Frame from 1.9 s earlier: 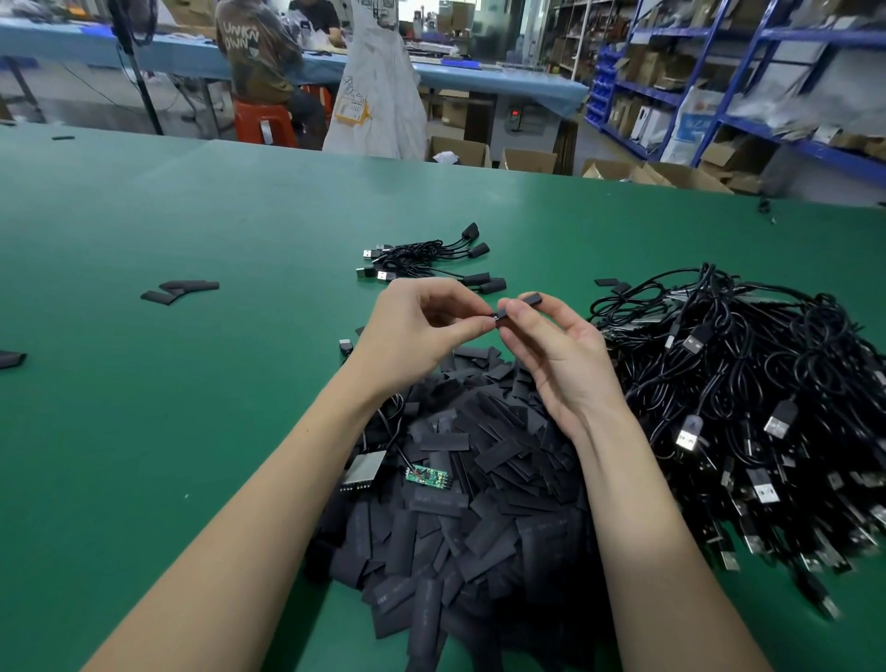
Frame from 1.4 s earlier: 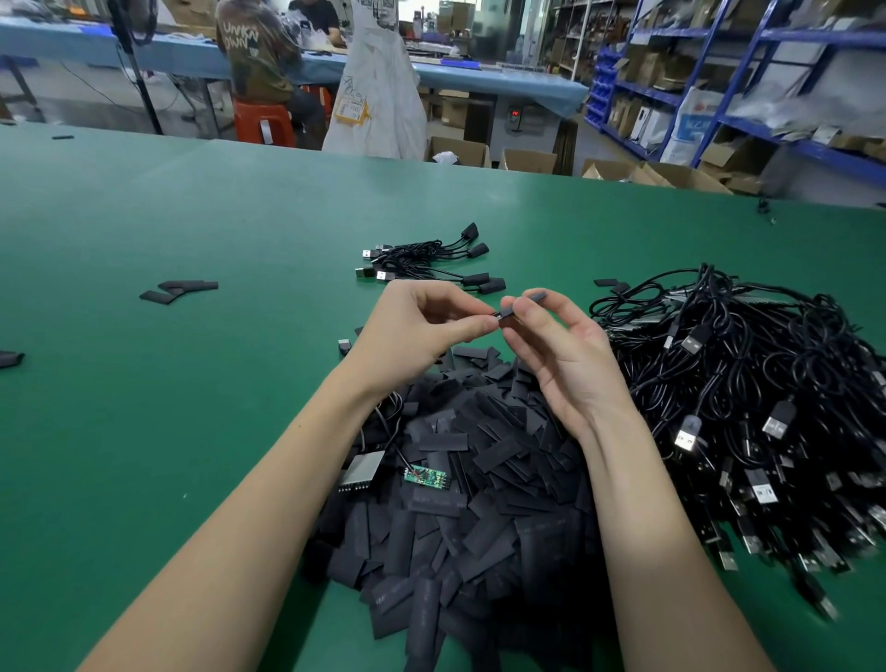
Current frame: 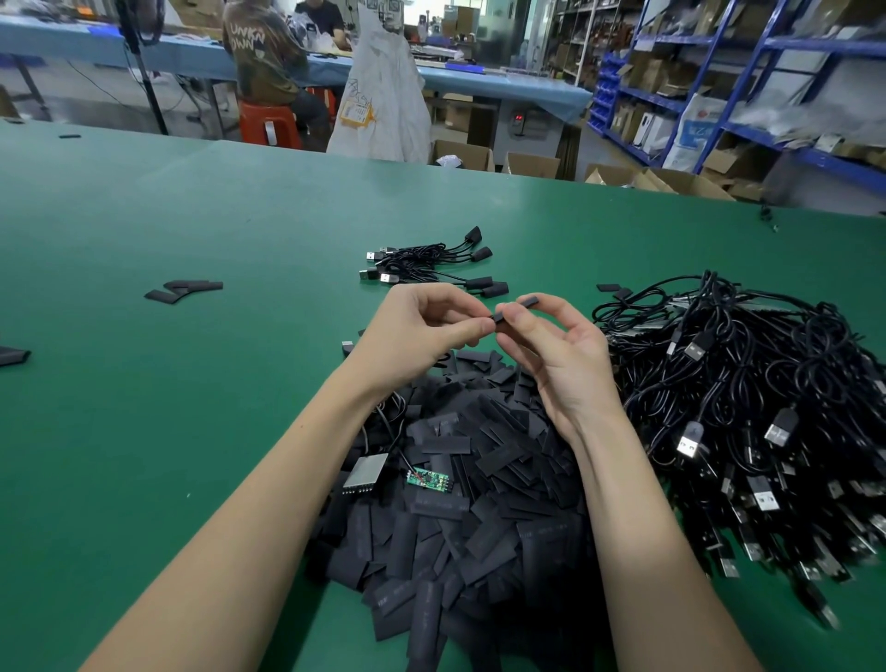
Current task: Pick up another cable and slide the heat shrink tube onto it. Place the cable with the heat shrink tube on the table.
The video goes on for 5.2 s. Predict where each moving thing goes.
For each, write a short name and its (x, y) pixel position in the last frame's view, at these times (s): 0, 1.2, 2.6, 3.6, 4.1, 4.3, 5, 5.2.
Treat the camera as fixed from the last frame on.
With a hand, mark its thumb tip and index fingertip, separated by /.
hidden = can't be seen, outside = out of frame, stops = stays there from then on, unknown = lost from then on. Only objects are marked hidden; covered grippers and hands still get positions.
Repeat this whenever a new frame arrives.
black USB cable with circuit board: (450, 326) (456, 346) (425, 288) stops
black heat shrink tube: (516, 309) (540, 293) (494, 289) stops
black USB cable with circuit board: (396, 424) (396, 424) (396, 424) (382, 426) (426, 366) (447, 352) (431, 291) (426, 294)
black USB cable with circuit board: (381, 427) (381, 427) (381, 427) (381, 427) (401, 383) (394, 389) (387, 407) (387, 407)
black USB cable with circuit board: (365, 441) (365, 441) (365, 441) (365, 441) (392, 386) (382, 392) (366, 438) (366, 438)
left hand: (487, 331)/(486, 323) (466, 334)/(472, 333) (443, 314)/(446, 322) (441, 333)/(446, 342) (441, 333)/(414, 361) (435, 319)/(376, 354) (440, 291)/(462, 283) (429, 288)/(452, 287)
right hand: (512, 309)/(520, 298) (541, 288)/(556, 266) (542, 310)/(532, 309) (402, 448)/(402, 447) (492, 319)/(494, 318) (522, 286)/(529, 286) (515, 296)/(512, 297) (502, 348)/(492, 351)

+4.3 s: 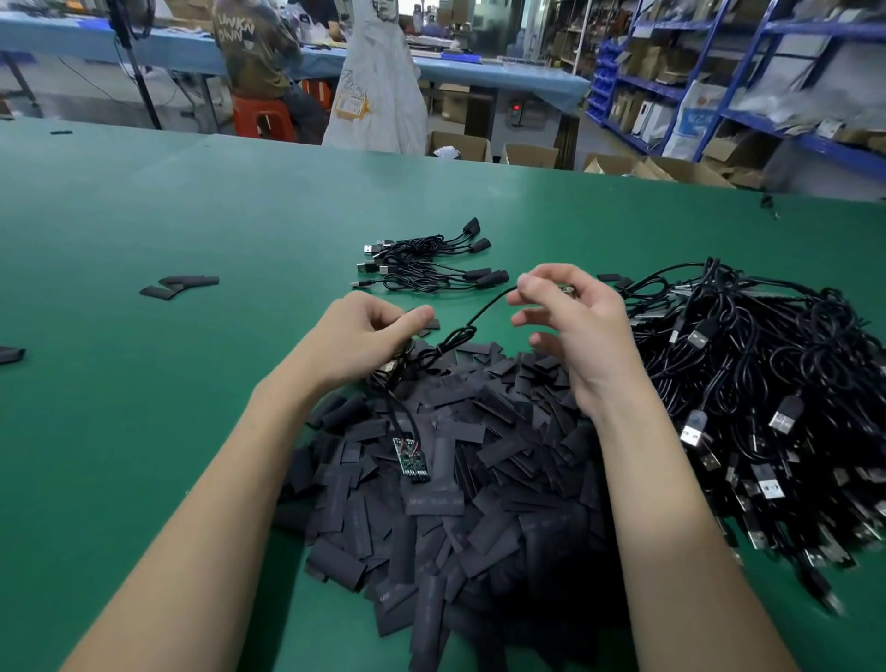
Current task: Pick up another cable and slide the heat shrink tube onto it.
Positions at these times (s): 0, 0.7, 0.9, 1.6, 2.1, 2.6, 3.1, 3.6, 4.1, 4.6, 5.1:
black USB cable with circuit board: (446, 344) (428, 281) (423, 285) (418, 310) (417, 309) (430, 318) (453, 319) stops
black heat shrink tube: hidden hidden hidden hidden (510, 314) (526, 309) (538, 298) (537, 297) (535, 299) (530, 296) (519, 299)
black USB cable with circuit board: (392, 381) (401, 427) stops
black USB cable with circuit board: (381, 385) (365, 431) stops
left hand: (434, 311)/(374, 347) (439, 282)/(461, 273) (427, 280)/(450, 278) (460, 298)/(474, 302) (464, 291)/(468, 296) (479, 316)/(478, 303) (488, 322)/(486, 311) (488, 316)/(491, 308) (490, 316)/(496, 308) (488, 318)/(487, 311) (488, 318)/(484, 310)
right hand: (522, 275)/(529, 275) (514, 286)/(511, 287) (502, 340)/(492, 343) (469, 348)/(469, 340) (519, 310)/(518, 295) (524, 312)/(530, 289) (536, 299)/(535, 291) (531, 301)/(533, 290) (535, 303)/(531, 289) (523, 297)/(525, 291) (515, 298)/(516, 293)

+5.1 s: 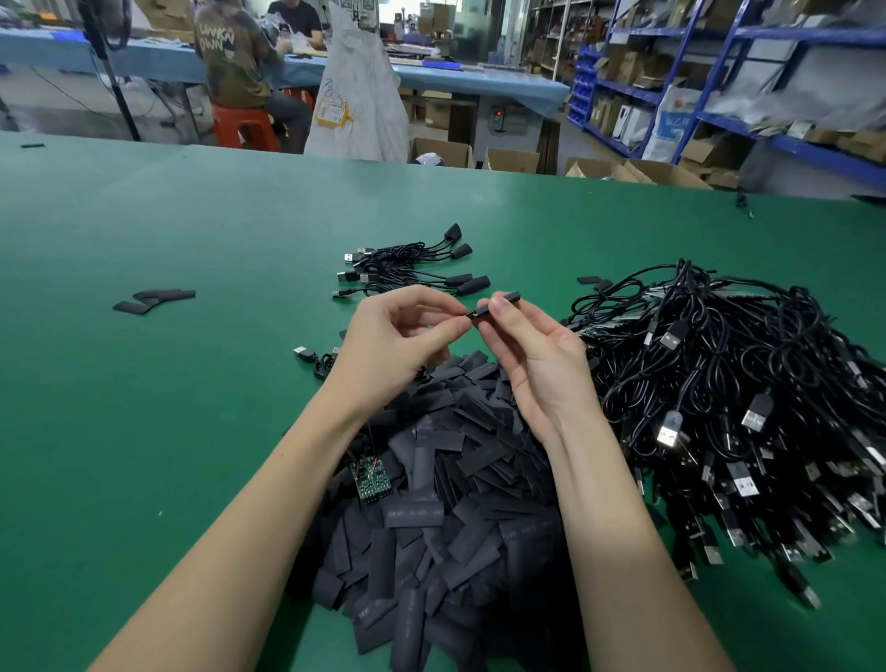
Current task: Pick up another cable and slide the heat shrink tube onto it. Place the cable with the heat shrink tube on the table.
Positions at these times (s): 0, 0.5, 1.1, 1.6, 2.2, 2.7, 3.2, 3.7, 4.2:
black USB cable with circuit board: (433, 331) (433, 330) (432, 328) (447, 350) (404, 321) (403, 287) (393, 304) stops
black heat shrink tube: (496, 305) (491, 298) (492, 296) (553, 279) (511, 324) (496, 322) (480, 320) (465, 318) (465, 318)
black USB cable with circuit board: (370, 449) (370, 449) (370, 449) (370, 449) (370, 449) (370, 449) (370, 449) (370, 449) (363, 370)
black USB cable with circuit board: (353, 463) (353, 463) (353, 463) (353, 463) (353, 463) (353, 463) (353, 463) (353, 463) (342, 390)
left hand: (466, 324)/(462, 317) (466, 325)/(462, 317) (468, 322)/(466, 309) (406, 364)/(418, 358) (362, 315)/(371, 309) (365, 275)/(358, 261) (361, 311)/(367, 309) (382, 292)/(388, 299) (419, 315)/(427, 331)
right hand: (492, 304)/(493, 299) (486, 297)/(506, 271) (490, 295)/(504, 273) (551, 277)/(556, 264) (517, 324)/(523, 310) (477, 291)/(486, 274) (436, 324)/(430, 328) (364, 387)/(373, 391) (413, 323)/(437, 308)

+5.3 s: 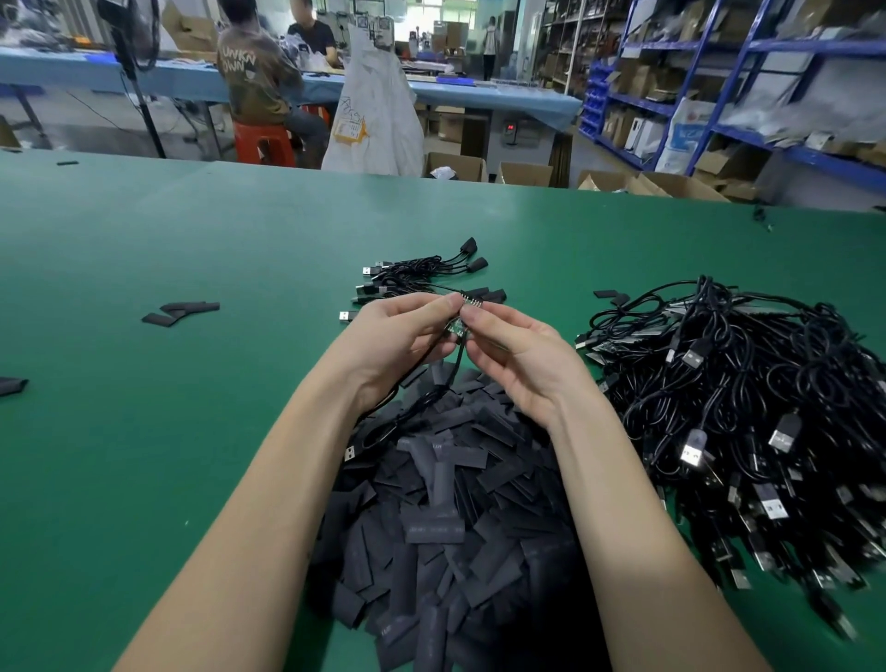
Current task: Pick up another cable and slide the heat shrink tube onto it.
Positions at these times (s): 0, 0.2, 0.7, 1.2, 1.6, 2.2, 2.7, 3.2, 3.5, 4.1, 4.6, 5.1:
black USB cable with circuit board: (422, 395) (425, 395) (435, 398) (435, 404) (396, 411) (394, 427) (392, 430) (402, 420) (401, 420) (411, 410) (425, 396) (426, 394)
black heat shrink tube: hidden hidden hidden hidden hidden hidden (512, 315) (529, 301) (529, 299) (527, 303) (505, 308) (507, 308)
black USB cable with circuit board: (388, 398) (390, 395) (312, 402) (257, 462) stops
left hand: (461, 301)/(468, 312) (464, 302)/(472, 313) (396, 291)/(394, 306) (473, 311)/(475, 322) (456, 317)/(456, 319) (460, 332)/(461, 328) (467, 332)/(466, 329) (481, 333)/(480, 332) (481, 332)/(481, 331) (482, 332)/(484, 331) (483, 327)/(485, 325) (481, 334)/(475, 326)
right hand: (464, 315)/(468, 307) (466, 317)/(467, 311) (488, 294)/(494, 289) (481, 291)/(496, 290) (520, 359)/(519, 361) (500, 402)/(491, 395) (494, 329)/(512, 323) (528, 300)/(520, 291) (526, 298)/(519, 287) (524, 303)/(515, 294) (502, 305)/(495, 295) (503, 302)/(497, 297)

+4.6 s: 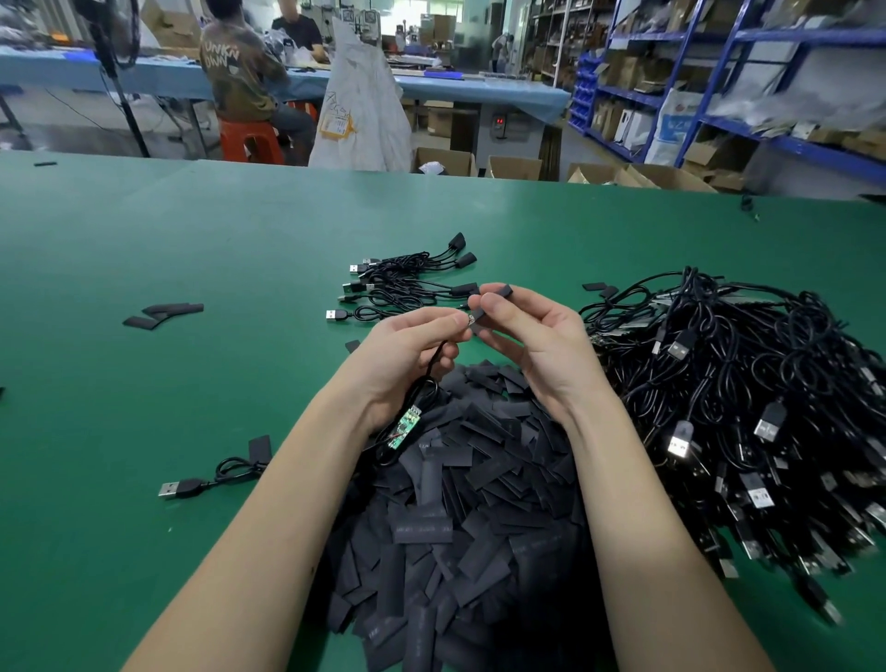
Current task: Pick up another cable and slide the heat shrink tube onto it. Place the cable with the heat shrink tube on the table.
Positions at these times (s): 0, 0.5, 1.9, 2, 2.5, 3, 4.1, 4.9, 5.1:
black USB cable with circuit board: (411, 395) (412, 392) (412, 382) (412, 382) (416, 375) (439, 345) (434, 329) (413, 303) (418, 309)
black heat shrink tube: (490, 303) (493, 304) (486, 299) (486, 296) (481, 295) (511, 281) (512, 285) (481, 297) (481, 322)
left hand: (469, 323)/(471, 321) (468, 331)/(461, 323) (468, 326)/(462, 322) (469, 328)/(465, 326) (464, 324)/(464, 329) (458, 344)/(454, 341) (451, 338)/(444, 327) (419, 289)/(434, 282) (417, 303)/(407, 276)
right hand: (486, 300)/(480, 291) (489, 298)/(482, 293) (479, 306)/(480, 288) (478, 301)/(489, 270) (478, 298)/(486, 273) (509, 283)/(523, 259) (510, 287)/(523, 267) (518, 310)/(513, 305) (515, 311)/(509, 307)

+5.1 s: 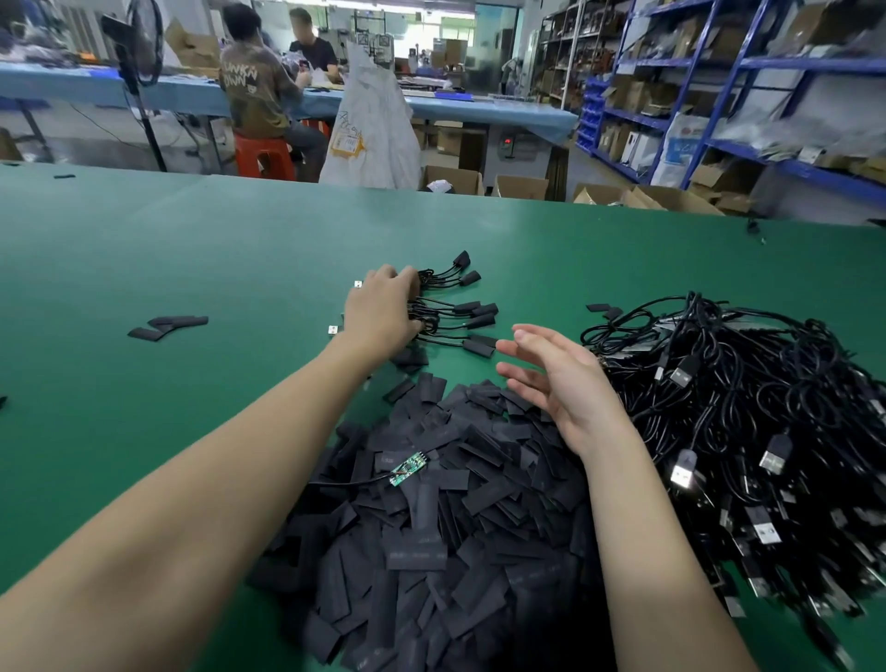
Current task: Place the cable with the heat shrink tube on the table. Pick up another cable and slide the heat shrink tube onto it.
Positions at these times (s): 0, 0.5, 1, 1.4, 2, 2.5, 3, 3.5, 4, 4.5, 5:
black USB cable with circuit board: (339, 484) (339, 484) (339, 484) (327, 474) (365, 411) (379, 404) (394, 396) (394, 401) stops
black heat shrink tube: hidden hidden hidden hidden hidden (473, 387) (493, 356) (504, 325) (510, 316) (502, 322) (493, 324)
left hand: (419, 320)/(410, 293) (425, 374)/(423, 374) (425, 367)/(427, 372) (431, 354)/(431, 363) (444, 354)/(446, 344) (448, 351)/(447, 342) (464, 351)/(464, 342) (466, 357)/(468, 342) (466, 356)/(468, 342) (465, 352)/(472, 337) (475, 353)/(468, 339)
right hand: (516, 331)/(510, 327) (508, 332)/(499, 331) (433, 404)/(435, 402) (409, 448)/(409, 438) (452, 396)/(460, 386) (480, 382)/(478, 387) (475, 339)/(488, 332) (502, 327)/(498, 316) (508, 318)/(505, 308) (501, 325)/(494, 315) (491, 324)/(488, 316)

